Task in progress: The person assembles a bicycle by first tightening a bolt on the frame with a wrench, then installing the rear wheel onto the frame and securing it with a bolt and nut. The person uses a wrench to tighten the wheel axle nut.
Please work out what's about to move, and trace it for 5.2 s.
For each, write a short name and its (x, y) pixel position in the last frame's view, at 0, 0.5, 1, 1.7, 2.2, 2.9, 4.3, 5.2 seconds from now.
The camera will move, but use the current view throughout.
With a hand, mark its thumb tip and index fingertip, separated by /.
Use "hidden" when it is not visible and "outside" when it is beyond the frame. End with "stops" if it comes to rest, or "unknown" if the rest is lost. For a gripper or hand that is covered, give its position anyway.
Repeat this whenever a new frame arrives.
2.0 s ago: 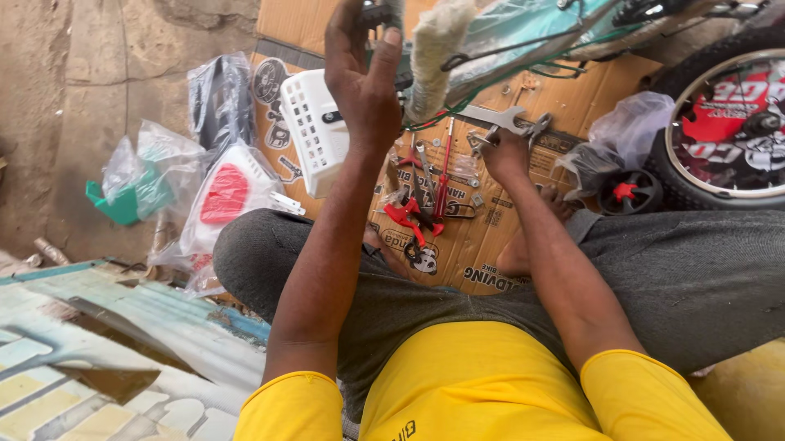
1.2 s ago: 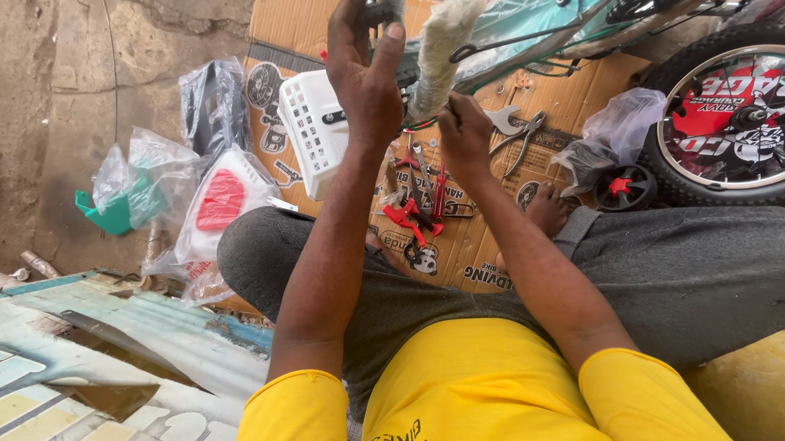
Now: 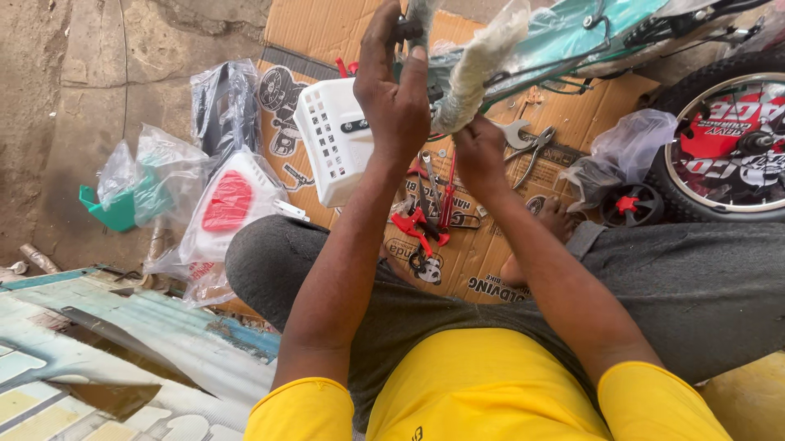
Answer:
left hand: (415, 55)/(391, 9) (418, 60)/(390, 12) (409, 65)/(387, 13) (418, 62)/(396, 13) (425, 23)/outside (416, 55)/(394, 7) (413, 59)/(396, 15) (411, 60)/(391, 11)
right hand: (449, 116)/(444, 115) (436, 125)/(436, 124) (445, 125)/(448, 136) (440, 128)/(440, 126) (438, 120)/(438, 117) (449, 114)/(451, 126) (448, 116)/(448, 117) (439, 122)/(436, 122)

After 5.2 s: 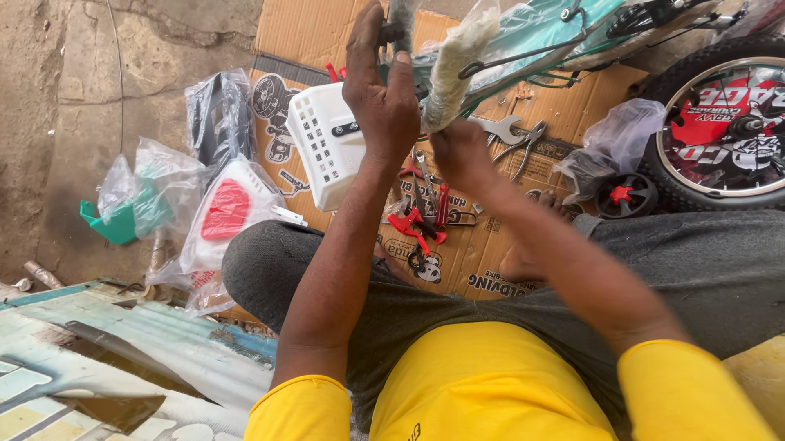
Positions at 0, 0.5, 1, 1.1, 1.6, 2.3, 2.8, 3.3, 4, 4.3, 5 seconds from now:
left hand: (399, 61)/(376, 13) (400, 59)/(372, 11) (399, 59)/(373, 5) (401, 59)/(376, 5) (404, 60)/(375, 10) (399, 68)/(372, 15) (400, 66)/(379, 18) (397, 72)/(374, 17) stops
right hand: (431, 120)/(429, 121) (435, 122)/(430, 115) (433, 121)/(430, 116) (442, 121)/(445, 129) (434, 122)/(430, 113) (446, 118)/(446, 122) (428, 129)/(423, 124) (437, 123)/(436, 129) (447, 132)/(445, 138) (428, 136)/(425, 133) (439, 121)/(442, 135)

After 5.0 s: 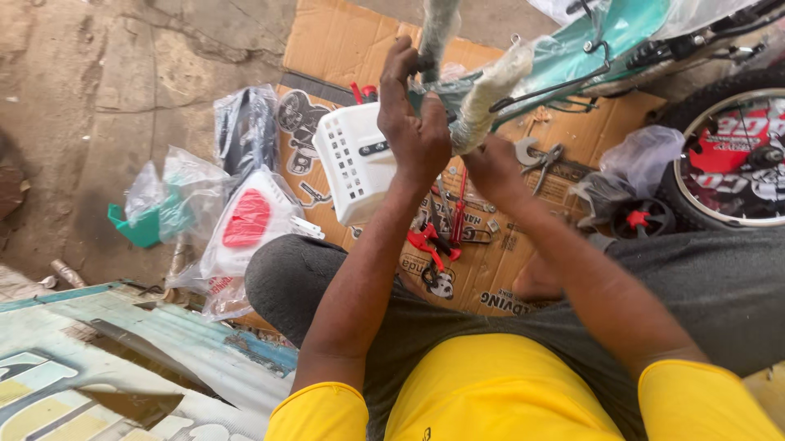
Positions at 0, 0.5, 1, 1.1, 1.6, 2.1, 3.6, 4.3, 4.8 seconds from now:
right hand: (459, 143)/(462, 156) (444, 151)/(444, 147) (457, 139)/(454, 139) (453, 145)/(449, 141) (446, 152)/(442, 149) (458, 144)/(458, 160) (440, 149)/(441, 147) (445, 140)/(441, 145) (452, 144)/(448, 163)

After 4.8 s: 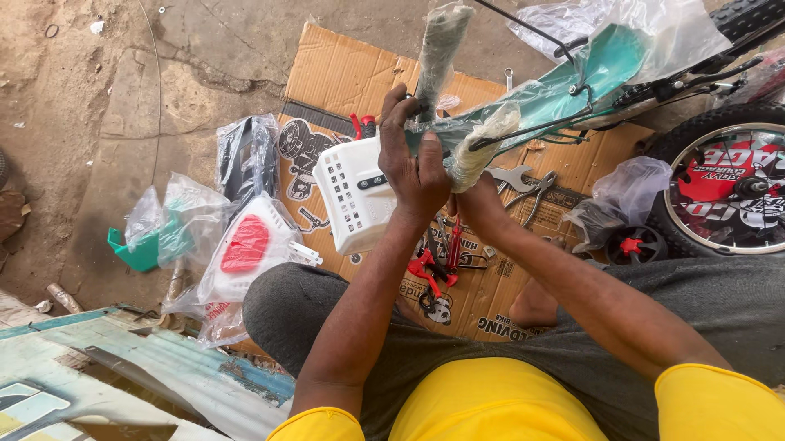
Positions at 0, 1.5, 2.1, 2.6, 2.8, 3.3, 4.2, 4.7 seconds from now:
teal bicycle frame with white basket: (552, 110) (550, 113) (551, 117) (552, 111) (556, 108) (554, 111) (538, 123) (538, 123)
bicycle wheel with knobby tire and red graphics: (748, 187) (748, 187) (748, 187) (748, 187) (748, 187) (748, 187) (748, 187) (714, 220)
left hand: (426, 137)/(413, 102) (422, 141)/(410, 103) (395, 129)/(392, 101) (437, 134)/(413, 103) (440, 131)/(418, 100) (387, 115)/(374, 88) (613, 186)/(614, 179) (777, 252)/outside
right hand: (449, 174)/(446, 192) (434, 178)/(436, 173) (456, 189)/(450, 190) (456, 180)/(453, 179) (454, 179)/(456, 179) (466, 180)/(469, 171) (738, 188)/(740, 193) (692, 259)/(690, 254)

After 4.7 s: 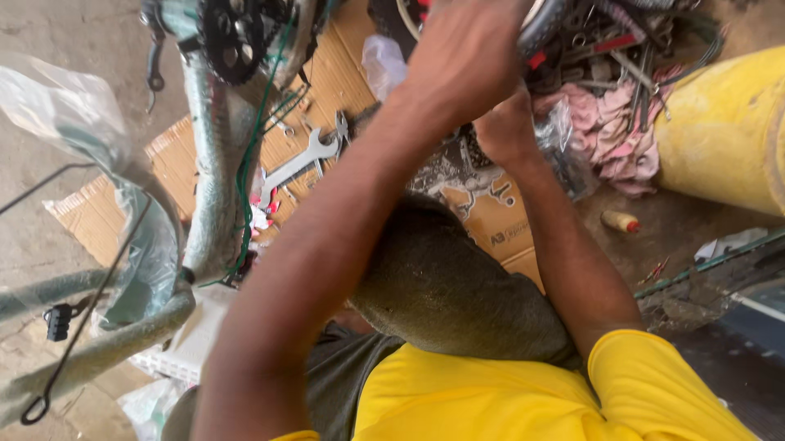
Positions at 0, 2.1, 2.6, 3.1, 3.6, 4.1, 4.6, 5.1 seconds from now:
bicycle wheel with knobby tire and red graphics: (472, 15) hidden (161, 386) outside (193, 394) (204, 367) (173, 401) (178, 388)
left hand: (506, 26)/outside (282, 239)/(275, 222) outside outside outside outside/(173, 440) outside outside

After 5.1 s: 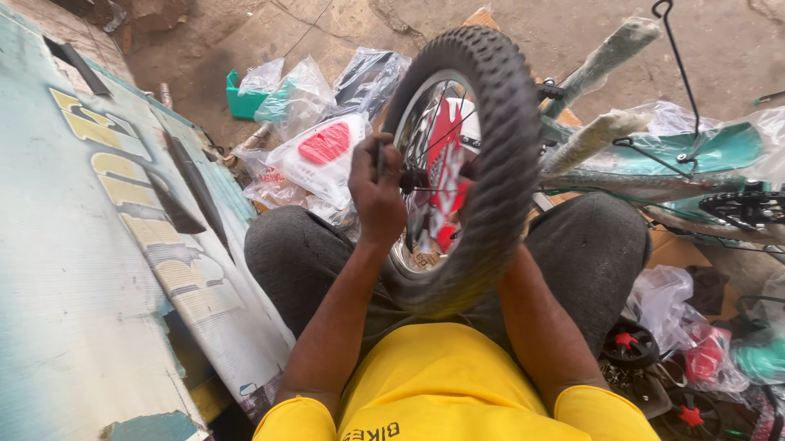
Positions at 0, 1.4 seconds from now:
bicycle wheel with knobby tire and red graphics: (456, 174) (384, 174)
left hand: (391, 150)/(392, 141) (342, 160)/(366, 163)
right hand: (463, 172)/(448, 156) (432, 175)/(426, 180)

